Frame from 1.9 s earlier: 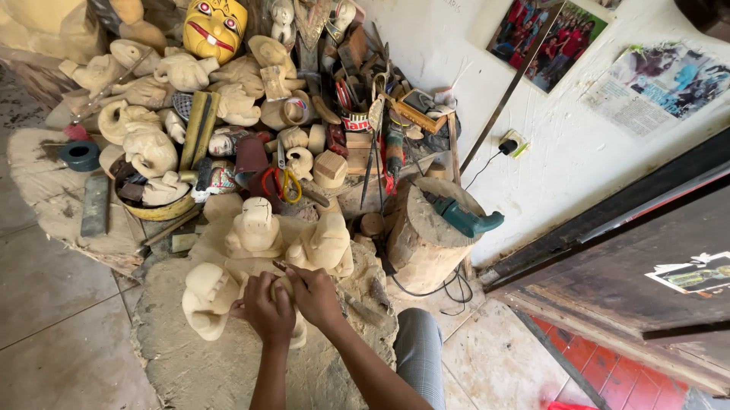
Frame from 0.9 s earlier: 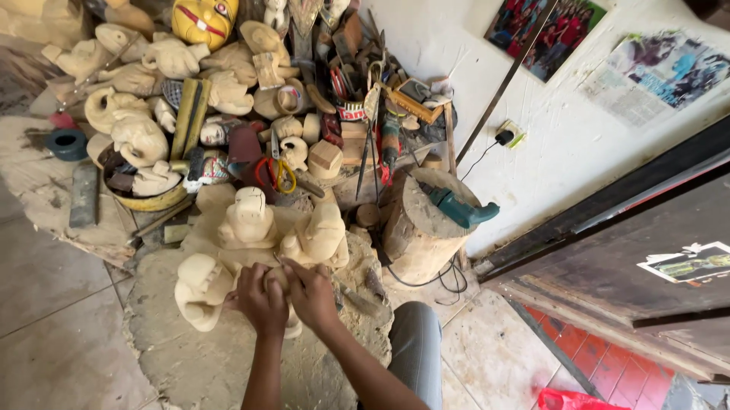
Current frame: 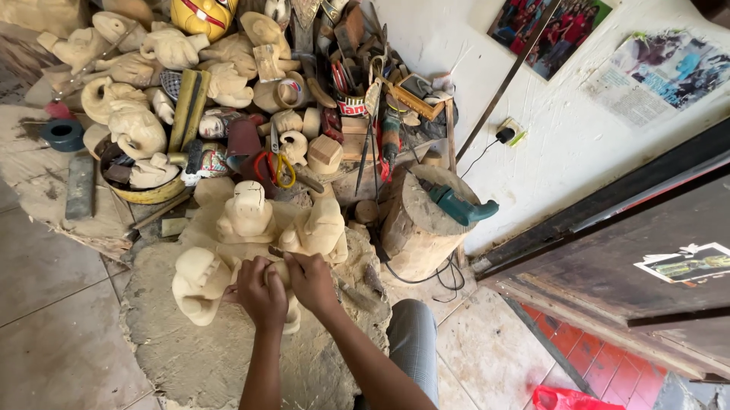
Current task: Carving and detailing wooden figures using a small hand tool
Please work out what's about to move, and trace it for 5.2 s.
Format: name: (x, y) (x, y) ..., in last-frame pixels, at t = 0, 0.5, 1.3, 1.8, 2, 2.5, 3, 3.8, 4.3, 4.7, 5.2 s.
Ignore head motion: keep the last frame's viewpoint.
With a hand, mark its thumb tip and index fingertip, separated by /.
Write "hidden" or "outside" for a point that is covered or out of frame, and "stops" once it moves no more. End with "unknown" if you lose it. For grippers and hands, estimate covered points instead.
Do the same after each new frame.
small dark sandpaper piece: (278, 252) (311, 269) (323, 262) (287, 252) (283, 250) (280, 249) (283, 242) (277, 245) (281, 249) (284, 244) (282, 253)
left hand: (272, 269)/(273, 274) (274, 268)/(273, 270) (278, 255)/(286, 262) (262, 268)/(276, 263) (272, 271)/(273, 265) stops
right hand: (284, 259)/(279, 261) (327, 271)/(317, 280) (334, 266)/(329, 262) (299, 266)/(290, 254) (295, 262)/(290, 255) (299, 262)/(286, 244) (292, 264)/(290, 259) (294, 263)/(286, 256) (299, 260)/(290, 254) (301, 262)/(290, 256) (295, 254)/(286, 252)

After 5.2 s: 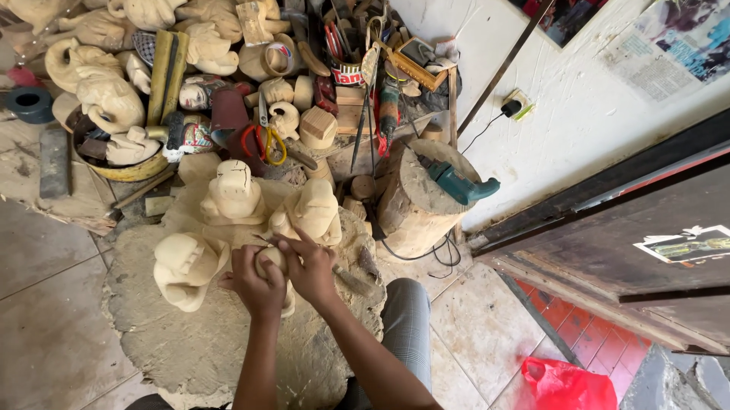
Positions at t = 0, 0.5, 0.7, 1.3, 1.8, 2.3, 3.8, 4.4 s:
small dark sandpaper piece: (268, 240) (269, 233) (266, 239) (268, 232) (270, 236) (274, 234) (292, 255) (290, 255)
right hand: (282, 242)/(273, 239) (287, 254)/(278, 246) (283, 244)/(274, 239) (289, 254)/(278, 247) (291, 255)/(279, 246) (296, 259)/(287, 247) (291, 255)/(295, 253) (288, 261)/(290, 253)

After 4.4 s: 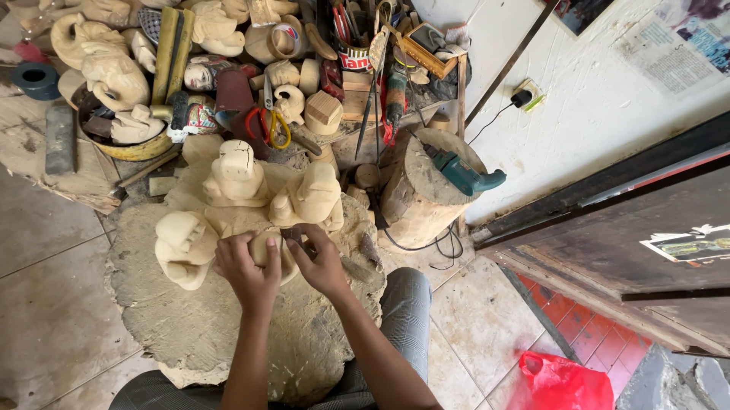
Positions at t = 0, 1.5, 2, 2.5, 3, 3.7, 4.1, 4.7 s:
small dark sandpaper piece: (292, 236) (287, 237) (281, 227) (280, 231) (286, 235) (285, 235) (286, 238) (278, 227)
right hand: (289, 241)/(292, 233) (288, 245)/(282, 266) (283, 235)/(281, 255) (283, 239)/(284, 261) (288, 242)/(279, 262) (288, 239)/(274, 234) (287, 242)/(276, 237) (285, 235)/(279, 249)

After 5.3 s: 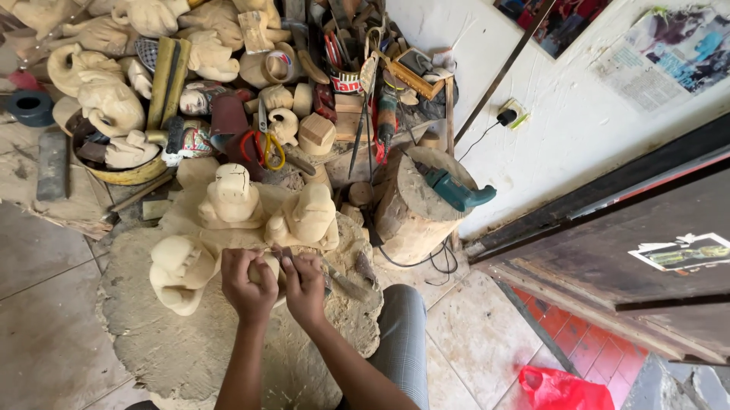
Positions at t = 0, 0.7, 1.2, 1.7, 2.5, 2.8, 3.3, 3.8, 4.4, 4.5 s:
small dark sandpaper piece: (283, 254) (280, 247) (272, 246) (274, 246) (277, 247) (277, 247) (297, 255) (312, 274) (295, 263) (295, 264)
left hand: (257, 258)/(263, 261) (264, 263)/(258, 260) (258, 265)/(267, 265) (258, 266)/(265, 263) (259, 267)/(267, 264) (259, 267)/(267, 265) (257, 266)/(267, 263) (262, 245)/(278, 255) (276, 263)/(261, 245) (270, 263)/(262, 251)
right hand: (286, 260)/(284, 276) (276, 257)/(277, 253) (277, 251)/(274, 253) (278, 255)/(275, 255) (281, 254)/(276, 254) (280, 251)/(276, 254) (305, 255)/(299, 259) (316, 261)/(312, 271) (298, 263)/(290, 262) (298, 267)/(291, 262)

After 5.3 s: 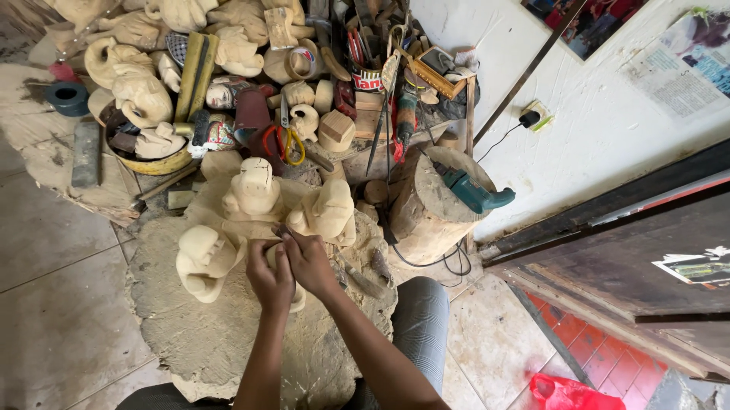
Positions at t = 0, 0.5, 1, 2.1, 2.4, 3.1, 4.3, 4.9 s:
small dark sandpaper piece: (282, 232) (292, 243) (293, 244) (289, 232) (296, 244) (286, 233) (295, 245) (283, 234)
right hand: (284, 237)/(276, 250) (298, 256)/(292, 236) (295, 257)/(293, 239) (288, 237)/(281, 240) (301, 260)/(296, 242) (286, 237)/(280, 245) (299, 256)/(294, 247) (288, 238)/(283, 241)

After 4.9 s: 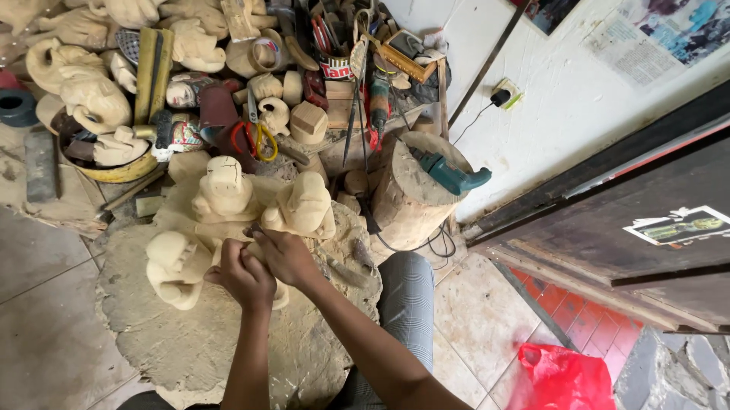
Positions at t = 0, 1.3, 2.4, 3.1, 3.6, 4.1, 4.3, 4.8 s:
small dark sandpaper piece: (252, 232) (258, 231) (275, 242) (285, 260) (318, 265) (311, 262) stops
pale carved wooden monkey figure: (262, 264) (263, 264) (266, 265) (271, 265) (269, 270) (275, 284) stops
left hand: (242, 253)/(250, 251) (241, 253)/(249, 252) (250, 252)/(257, 248) (251, 256)/(256, 254) (279, 248)/(262, 244) (281, 231)/(269, 221) (284, 227)/(270, 221) (286, 234)/(270, 216)
right hand: (257, 236)/(254, 240) (262, 237)/(258, 231) (275, 256)/(275, 249) (290, 279)/(293, 292) (327, 258)/(329, 268) (319, 262)/(310, 272) (311, 260)/(296, 263) (314, 262)/(304, 273)

